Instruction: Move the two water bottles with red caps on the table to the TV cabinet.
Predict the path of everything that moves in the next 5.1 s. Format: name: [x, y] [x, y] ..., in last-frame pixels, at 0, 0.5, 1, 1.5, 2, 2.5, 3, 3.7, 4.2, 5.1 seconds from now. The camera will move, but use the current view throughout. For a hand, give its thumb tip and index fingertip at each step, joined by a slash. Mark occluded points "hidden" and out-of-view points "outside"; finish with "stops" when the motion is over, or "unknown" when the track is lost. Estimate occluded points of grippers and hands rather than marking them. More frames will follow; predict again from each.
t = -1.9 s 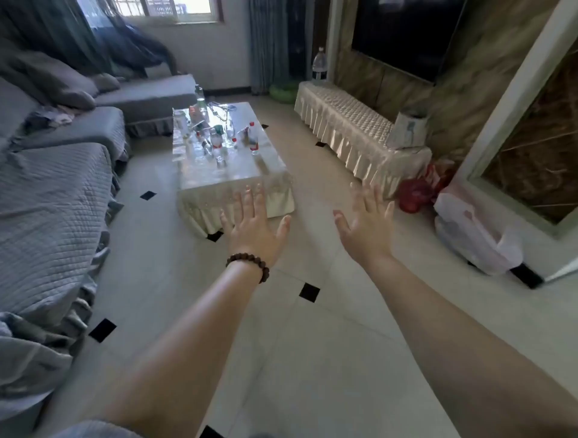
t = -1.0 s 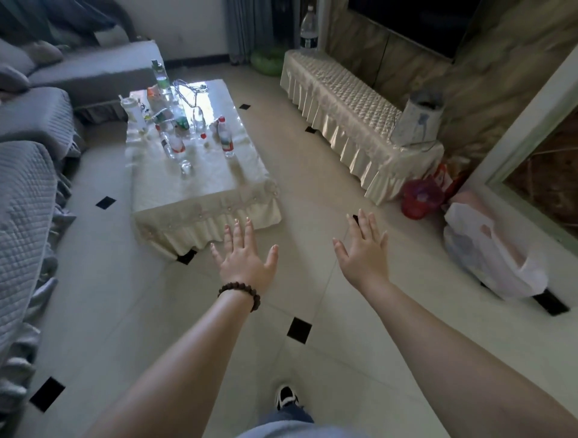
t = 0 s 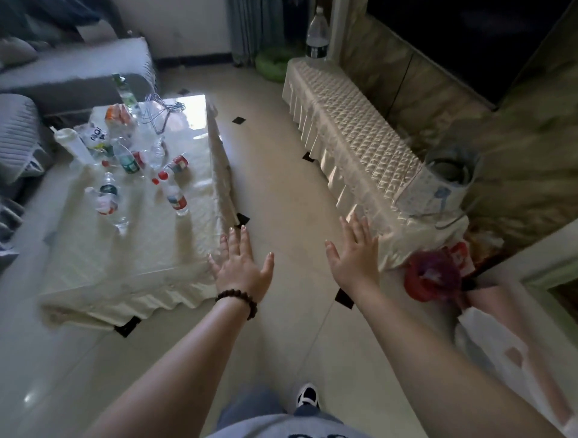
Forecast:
small red-capped water bottle: [174, 195] [174, 195] [174, 195] [174, 195] [174, 195] [174, 195] [161, 186] [138, 145] [130, 96] [205, 55]
red-capped water bottle: [175, 167] [175, 167] [175, 167] [175, 167] [175, 167] [175, 167] [163, 173] [140, 124] [144, 73] [240, 47]
left hand: [268, 251]/[240, 225] [265, 185]/[241, 170] [214, 127]/[188, 122] [160, 133]/[129, 137] [159, 143]/[139, 158] [171, 173]/[159, 192] [158, 168]/[147, 177] [140, 126]/[127, 133] [133, 77]/[118, 84] [210, 39]/[198, 41]
right hand: [329, 240]/[344, 217] [311, 177]/[320, 162] [242, 117]/[244, 106] [178, 109]/[172, 101] [160, 117]/[149, 114] [165, 148]/[154, 147] [172, 174]/[155, 170] [147, 128]/[134, 121] [145, 79]/[137, 67] [230, 42]/[241, 33]

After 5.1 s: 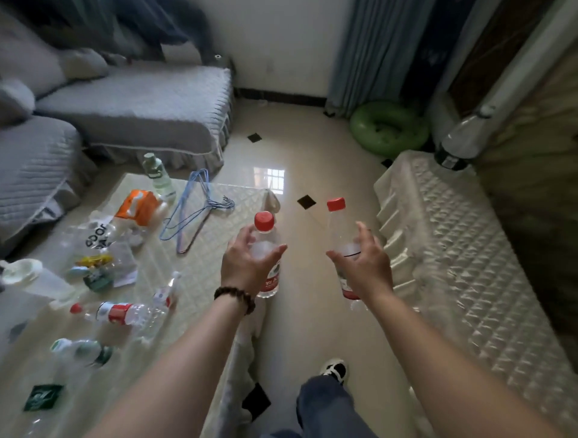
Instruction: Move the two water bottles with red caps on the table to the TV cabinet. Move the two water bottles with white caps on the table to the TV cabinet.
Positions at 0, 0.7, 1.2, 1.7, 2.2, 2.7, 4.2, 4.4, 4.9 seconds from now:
small red-capped water bottle: [266, 254] [390, 178] [414, 158] [440, 148] [472, 159] [483, 174] [480, 167] [480, 167] hidden
red-capped water bottle: [344, 247] [455, 208] [473, 191] [490, 186] [510, 183] [501, 185] [495, 175] [495, 175] hidden
left hand: [284, 244]/[260, 229] [408, 178]/[389, 163] [430, 159]/[416, 150] [452, 149]/[444, 143] [481, 163]/[474, 153] [489, 178]/[483, 167] [407, 117]/[391, 105] [364, 127]/[345, 119] [261, 207]/[229, 208]
right hand: [328, 248]/[358, 221] [440, 205]/[469, 193] [457, 188]/[485, 185] [477, 180]/[504, 186] [499, 180]/[519, 183] [489, 183]/[506, 186] [429, 116]/[434, 106] [390, 117]/[391, 105] [286, 179]/[276, 163]

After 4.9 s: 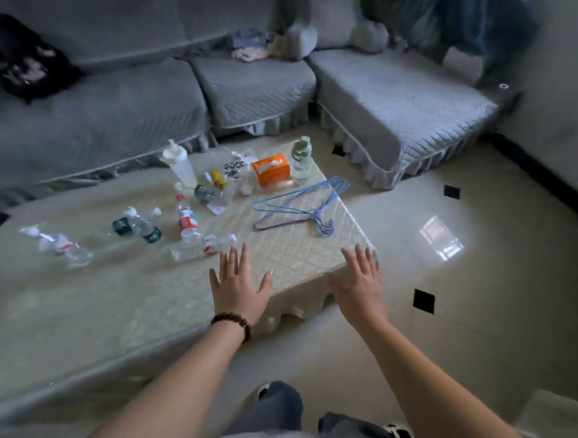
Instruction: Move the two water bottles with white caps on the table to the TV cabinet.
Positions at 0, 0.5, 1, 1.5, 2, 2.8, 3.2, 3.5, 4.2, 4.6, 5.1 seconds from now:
small green-label water bottle: [144, 226] [144, 226] [144, 226] [144, 226] [133, 223] [131, 208] [139, 172] [152, 165] [234, 300] outside outside
white-capped bottle with red and white label: [202, 247] [202, 247] [202, 247] [202, 247] [202, 248] [208, 222] [204, 168] [208, 165] [264, 408] outside hidden
left hand: [268, 270]/[243, 241] [146, 278]/[112, 266] [136, 238]/[108, 231] [144, 217]/[118, 217] [141, 220]/[129, 211] [139, 207]/[126, 203] [145, 170]/[134, 161] [153, 166]/[147, 149] [226, 318]/[247, 285] outside outside
right hand: [328, 272]/[344, 246] [203, 252]/[215, 226] [190, 222]/[196, 206] [179, 225]/[190, 213] [191, 224]/[224, 238] [194, 209]/[220, 199] [180, 162]/[211, 142] [183, 160]/[219, 141] [243, 378]/outside outside unknown

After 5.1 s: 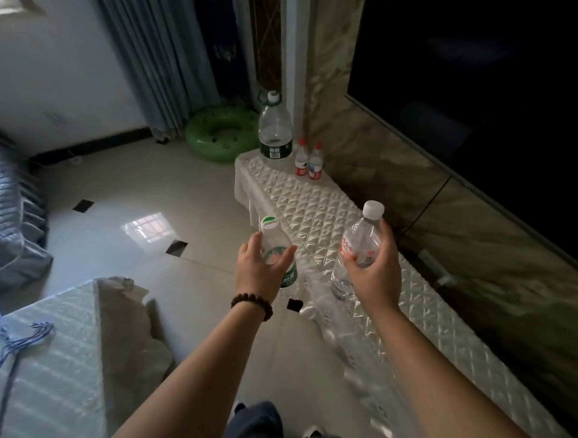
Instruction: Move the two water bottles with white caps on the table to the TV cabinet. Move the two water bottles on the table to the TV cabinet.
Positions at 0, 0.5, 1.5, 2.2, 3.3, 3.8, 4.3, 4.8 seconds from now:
small green-label water bottle: [277, 252] [273, 184] [281, 155] [281, 155] [281, 155] hidden hidden hidden
white-capped bottle with red and white label: [359, 247] [332, 181] [306, 160] [302, 158] [302, 158] hidden hidden hidden
left hand: [295, 247]/[270, 236] [285, 176]/[267, 176] [287, 155]/[278, 148] [287, 153]/[274, 144] [197, 163]/[172, 159] [84, 325]/[33, 353] outside outside
right hand: [344, 250]/[378, 220] [323, 186]/[348, 166] [299, 165]/[312, 158] [294, 169]/[309, 156] [225, 151]/[226, 138] [113, 274]/[98, 255] outside outside

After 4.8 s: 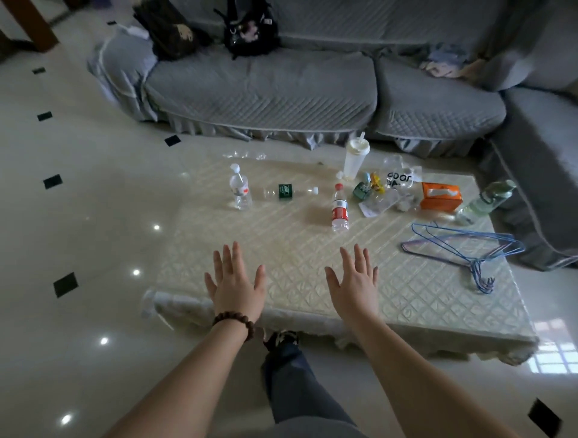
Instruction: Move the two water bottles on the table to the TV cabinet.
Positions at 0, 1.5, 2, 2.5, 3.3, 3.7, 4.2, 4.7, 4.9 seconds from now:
white-capped bottle with red and white label: [239, 188] [240, 180] [239, 177] [247, 161] [292, 135] [354, 215] outside outside outside
tall green-label water bottle: [287, 191] [287, 191] [287, 196] [292, 169] [344, 167] [388, 295] outside outside outside
left hand: [260, 264]/[233, 242] [249, 176]/[236, 171] [250, 175]/[238, 166] [258, 159]/[245, 151] [298, 137]/[290, 120] [351, 229]/[356, 198] outside outside outside
right hand: [329, 265]/[345, 245] [280, 183]/[300, 188] [290, 180]/[304, 197] [287, 157]/[311, 153] [328, 155]/[378, 147] [375, 273]/[445, 296] outside unknown

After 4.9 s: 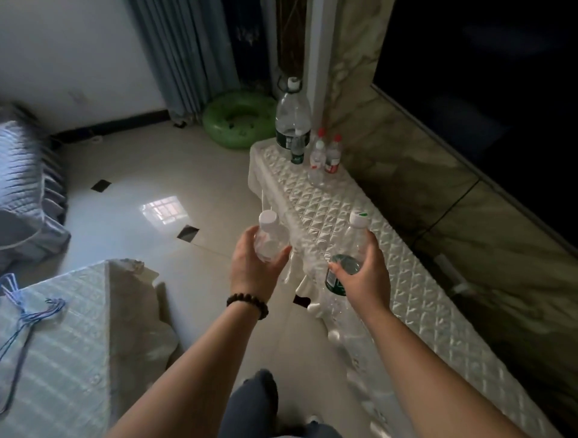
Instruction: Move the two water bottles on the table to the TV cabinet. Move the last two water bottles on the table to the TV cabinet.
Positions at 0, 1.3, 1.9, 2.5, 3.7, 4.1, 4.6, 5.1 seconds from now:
white-capped bottle with red and white label: [270, 239] [309, 164] [313, 162] [313, 162] hidden hidden hidden hidden
tall green-label water bottle: [346, 263] [344, 172] [335, 173] [332, 174] [332, 174] hidden hidden hidden
left hand: [291, 248]/[263, 227] [318, 169]/[306, 159] [320, 172]/[307, 162] [317, 148]/[297, 143] [113, 308]/[64, 332] outside outside outside
right hand: [330, 262]/[367, 228] [336, 169]/[354, 158] [328, 172]/[341, 159] [335, 146]/[347, 134] [152, 256]/[145, 236] outside/[13, 430] outside outside

